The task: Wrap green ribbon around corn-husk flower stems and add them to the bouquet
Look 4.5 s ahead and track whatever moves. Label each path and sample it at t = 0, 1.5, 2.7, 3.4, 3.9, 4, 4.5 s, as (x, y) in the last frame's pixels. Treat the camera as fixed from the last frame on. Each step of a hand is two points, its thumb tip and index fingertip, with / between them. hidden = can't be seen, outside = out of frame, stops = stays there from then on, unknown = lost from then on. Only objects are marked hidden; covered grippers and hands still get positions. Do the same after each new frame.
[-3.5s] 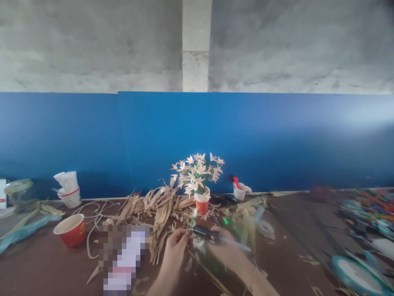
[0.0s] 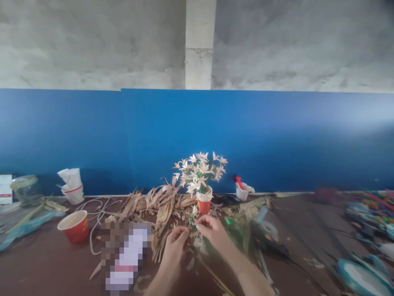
corn-husk flower on wire stem: (193, 215) (195, 215) (193, 213) (190, 212) (197, 217) (197, 217) (202, 222)
green ribbon: (208, 251) (197, 233) (198, 233) (192, 228) (193, 238) (194, 238) (199, 242)
left hand: (190, 227)/(188, 234) (192, 228)/(191, 237) (191, 227)/(190, 235) (187, 224)/(186, 226) (183, 226)/(186, 226) (185, 228)/(188, 228) (189, 232)/(193, 229)
right hand: (198, 225)/(197, 226) (194, 223)/(194, 227) (199, 220)/(196, 220) (200, 244)/(198, 245) (204, 231)/(199, 231) (202, 225)/(199, 225) (202, 227)/(201, 213)

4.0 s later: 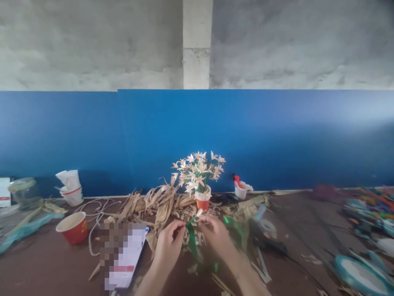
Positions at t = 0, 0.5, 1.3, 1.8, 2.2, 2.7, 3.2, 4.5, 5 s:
green ribbon: (191, 237) (195, 241) (198, 239) (199, 237) (199, 242) (198, 243) (198, 245) (193, 240) (194, 240)
left hand: (184, 227)/(187, 227) (188, 232)/(192, 228) (189, 230)/(191, 231) (195, 230)/(194, 231) (196, 231)/(197, 227) (193, 230)/(195, 230) (190, 228)/(191, 234) (189, 230)/(191, 231) (193, 233)/(196, 234)
right hand: (201, 224)/(198, 225) (201, 227)/(200, 212) (198, 230)/(198, 214) (199, 222)/(198, 224) (199, 221)/(199, 224) (198, 223)/(198, 224) (193, 228)/(195, 230) (194, 226)/(192, 230) (195, 227)/(195, 233)

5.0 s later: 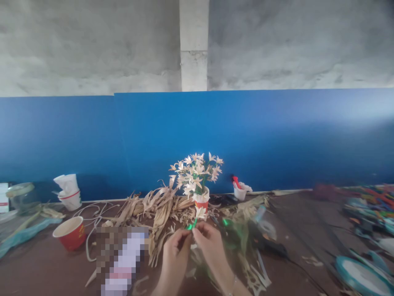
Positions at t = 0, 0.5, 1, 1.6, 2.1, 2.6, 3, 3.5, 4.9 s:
corn-husk flower on wire stem: (198, 217) (198, 212) (188, 201) stops
green ribbon: (193, 243) (194, 249) (192, 234) (194, 240) (194, 232) (194, 222) (195, 229) stops
left hand: (191, 235)/(195, 237) (196, 225)/(199, 221) (192, 213)/(194, 215) (194, 212)/(195, 218) (195, 212)/(195, 216) (193, 207)/(193, 214) (194, 208)/(192, 215) stops
right hand: (193, 229)/(193, 236) (198, 228)/(197, 230) (198, 213)/(195, 218) (201, 215)/(198, 222) (199, 215)/(196, 220) (197, 215)/(194, 220) (198, 213)/(196, 218) (201, 213)/(197, 215) (197, 213)/(195, 217)

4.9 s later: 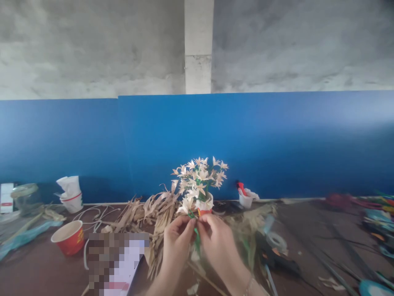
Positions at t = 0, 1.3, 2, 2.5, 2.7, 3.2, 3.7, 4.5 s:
corn-husk flower on wire stem: (188, 208) (185, 207) (183, 210) (185, 210) (185, 209) (182, 209) (181, 211) (196, 218)
green ribbon: (197, 238) (198, 231) (195, 227) (196, 220) (196, 220) (200, 235) (206, 233) (201, 249)
left hand: (197, 219)/(197, 226) (197, 219)/(194, 226) (195, 217)/(193, 230) (197, 220)/(196, 226) (197, 220)/(194, 226) (196, 218)/(192, 227) (194, 218)/(191, 227) (203, 233)/(201, 244)
right hand: (200, 222)/(198, 226) (201, 224)/(201, 231) (200, 224)/(198, 235) (198, 225)/(196, 231) (197, 228)/(194, 229) (198, 221)/(200, 228) (200, 224)/(199, 229) (200, 226)/(199, 235)

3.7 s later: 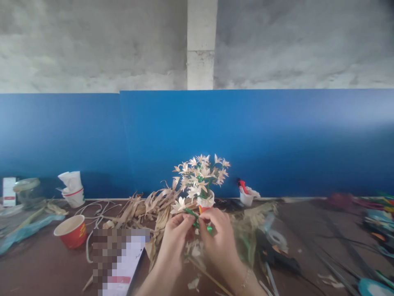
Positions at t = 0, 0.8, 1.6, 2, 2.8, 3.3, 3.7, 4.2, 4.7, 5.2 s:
corn-husk flower on wire stem: (183, 207) (197, 215) (203, 211) (203, 207) (197, 215) (200, 218) (196, 220) (199, 231) (197, 228) (197, 233)
green ribbon: (207, 229) (202, 246) (205, 234) (200, 224) (190, 238) (189, 240) (188, 244) (191, 248) (189, 245) (192, 253)
left hand: (196, 214)/(192, 224) (204, 230)/(203, 240) (205, 229)/(199, 233) (205, 228)/(203, 222) (196, 216)/(193, 223) (193, 217)/(194, 220) (193, 219)/(193, 223) (198, 231)/(194, 231) (196, 224)/(194, 228) (197, 234)/(196, 235)
right hand: (202, 220)/(200, 226) (201, 223)/(200, 232) (204, 220)/(201, 227) (205, 212)/(200, 213) (202, 219)/(197, 220) (198, 221)/(197, 225) (199, 223)/(197, 225) (198, 234)/(199, 239) (198, 231)/(198, 229) (196, 239)/(198, 245)

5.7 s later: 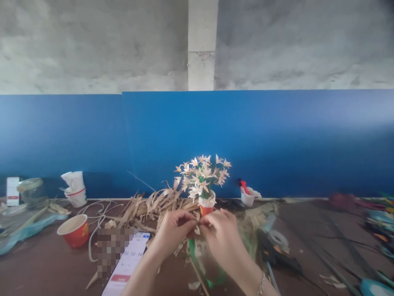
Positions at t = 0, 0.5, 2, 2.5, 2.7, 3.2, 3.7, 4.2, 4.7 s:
green ribbon: (191, 246) (193, 247) (195, 248) (198, 246) (201, 257) (192, 243) (197, 251) (194, 251) (193, 242)
left hand: (197, 223)/(196, 224) (199, 228)/(196, 227) (196, 225)/(197, 231) (196, 222)/(193, 227) (194, 223)/(194, 228) (195, 221)/(193, 233) (197, 228)/(197, 230) (196, 221)/(194, 229) (198, 219)/(191, 227)
right hand: (203, 225)/(200, 229) (197, 230)/(198, 236) (206, 228)/(203, 232) (205, 223)/(201, 229) (204, 224)/(201, 230) (203, 224)/(200, 232) (202, 234)/(202, 237) (204, 227)/(202, 229) (204, 220)/(201, 228)

